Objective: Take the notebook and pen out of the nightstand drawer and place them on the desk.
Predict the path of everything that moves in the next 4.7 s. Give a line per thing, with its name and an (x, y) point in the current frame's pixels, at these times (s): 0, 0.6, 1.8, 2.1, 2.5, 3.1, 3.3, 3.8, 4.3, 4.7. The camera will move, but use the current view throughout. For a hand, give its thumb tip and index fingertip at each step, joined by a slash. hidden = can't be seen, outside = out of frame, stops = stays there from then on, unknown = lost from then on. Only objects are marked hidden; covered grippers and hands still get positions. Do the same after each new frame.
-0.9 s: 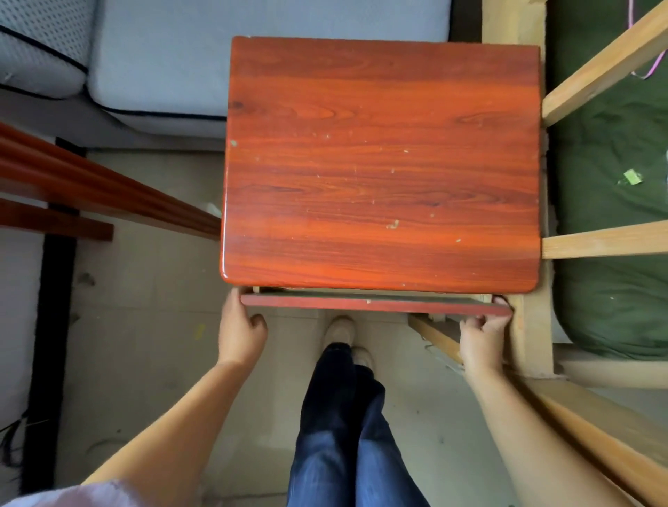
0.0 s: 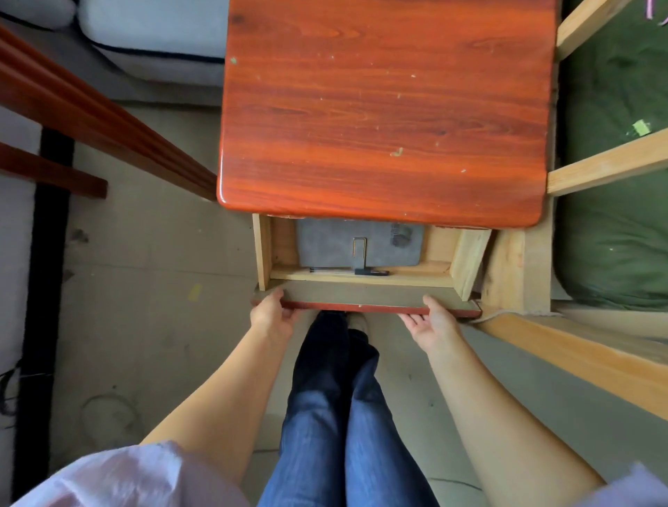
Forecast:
gray ring-bound notebook: (358, 244) (358, 243) (343, 365) (354, 359) (335, 350) (353, 268) (350, 257) (302, 310) hidden hidden
black and silver pen: (355, 272) (350, 269) (437, 325) (424, 333) (414, 337) (425, 250) (433, 245) (509, 100) outside outside
left hand: (285, 292)/(286, 290) (300, 243)/(283, 235) (308, 372)/(304, 379) (326, 359)/(342, 358) (327, 347)/(345, 337) (336, 271)/(369, 252) (336, 260)/(366, 243) (235, 340)/(252, 314) unknown
right hand: (418, 295)/(417, 299) (370, 272)/(363, 264) (417, 322)/(426, 303) (401, 326)/(405, 315) (398, 342)/(397, 325) (411, 253)/(413, 225) (410, 241)/(408, 220) (424, 84)/(380, 93) unknown

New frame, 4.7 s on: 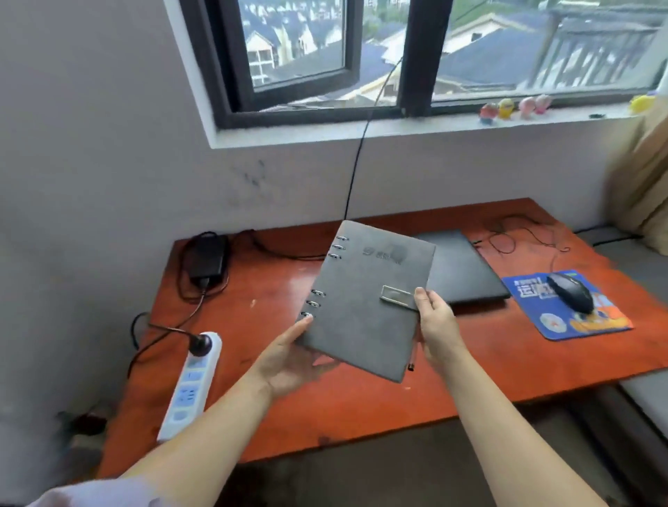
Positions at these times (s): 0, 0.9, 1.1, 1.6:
gray ring-bound notebook: (366, 299) (303, 343) stops
black and silver pen: (415, 340) (349, 338) (326, 323) (299, 340)
left hand: (317, 317)/(332, 313) (269, 344)/(264, 337) (270, 344)/(263, 332) (270, 343)/(264, 331)
right hand: (414, 289)/(402, 291) (340, 323)/(339, 314) (326, 308)/(314, 281) (288, 326)/(302, 334)

